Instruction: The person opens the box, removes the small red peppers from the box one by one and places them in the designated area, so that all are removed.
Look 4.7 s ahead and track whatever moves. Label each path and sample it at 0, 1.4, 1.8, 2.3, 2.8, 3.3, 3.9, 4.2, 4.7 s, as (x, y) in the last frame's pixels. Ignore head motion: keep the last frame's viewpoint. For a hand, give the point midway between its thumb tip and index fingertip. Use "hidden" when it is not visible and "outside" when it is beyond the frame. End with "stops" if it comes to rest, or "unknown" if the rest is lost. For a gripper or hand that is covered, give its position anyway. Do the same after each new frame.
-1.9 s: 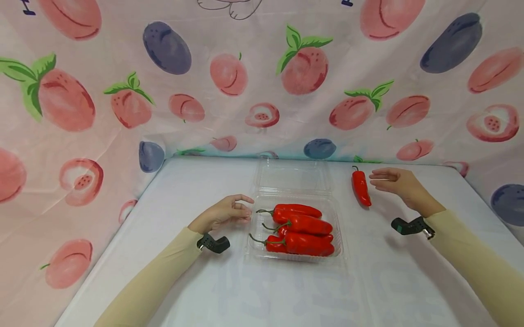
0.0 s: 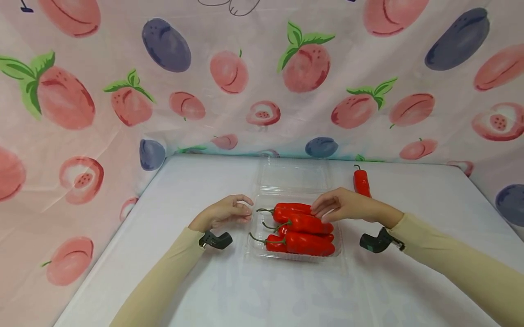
red pepper: (310, 224) (310, 224) (311, 224) (311, 224) (311, 220) (308, 207) (313, 193) (321, 186) (334, 180)
right hand: (317, 215) (313, 221) (314, 222) (313, 223) (312, 218) (311, 206) (317, 192) (326, 186) (340, 177)

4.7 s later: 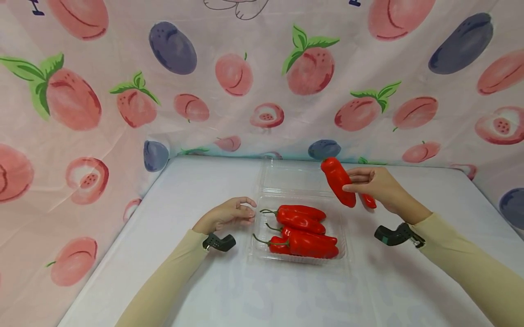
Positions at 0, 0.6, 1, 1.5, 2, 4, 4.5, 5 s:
red pepper: (338, 182) (354, 176) (365, 174) (378, 171) (385, 174) hidden (386, 186) (385, 187)
right hand: (344, 180) (359, 173) (370, 171) (382, 171) (390, 172) unknown

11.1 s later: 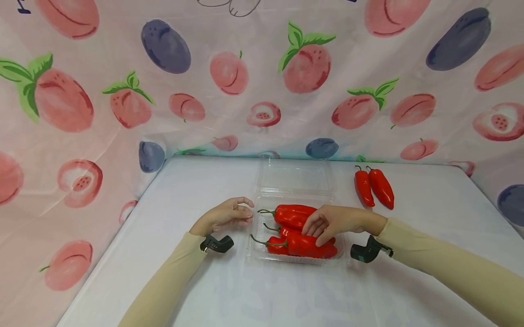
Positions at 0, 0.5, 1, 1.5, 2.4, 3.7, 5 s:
red pepper: (311, 245) (311, 245) (311, 246) (311, 246) (310, 245) (309, 246) (309, 232)

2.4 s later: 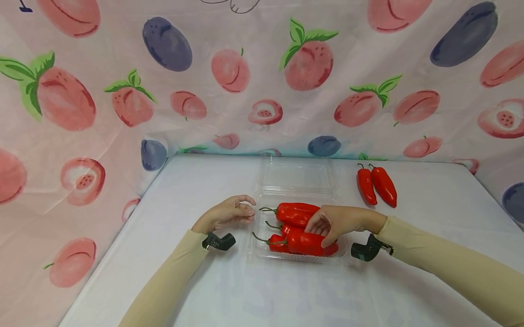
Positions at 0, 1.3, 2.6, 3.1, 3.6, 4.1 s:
red pepper: (312, 243) (311, 244) (310, 230) (315, 213) (327, 197) (345, 188)
right hand: (315, 241) (312, 244) (313, 230) (318, 212) (332, 198) (351, 189)

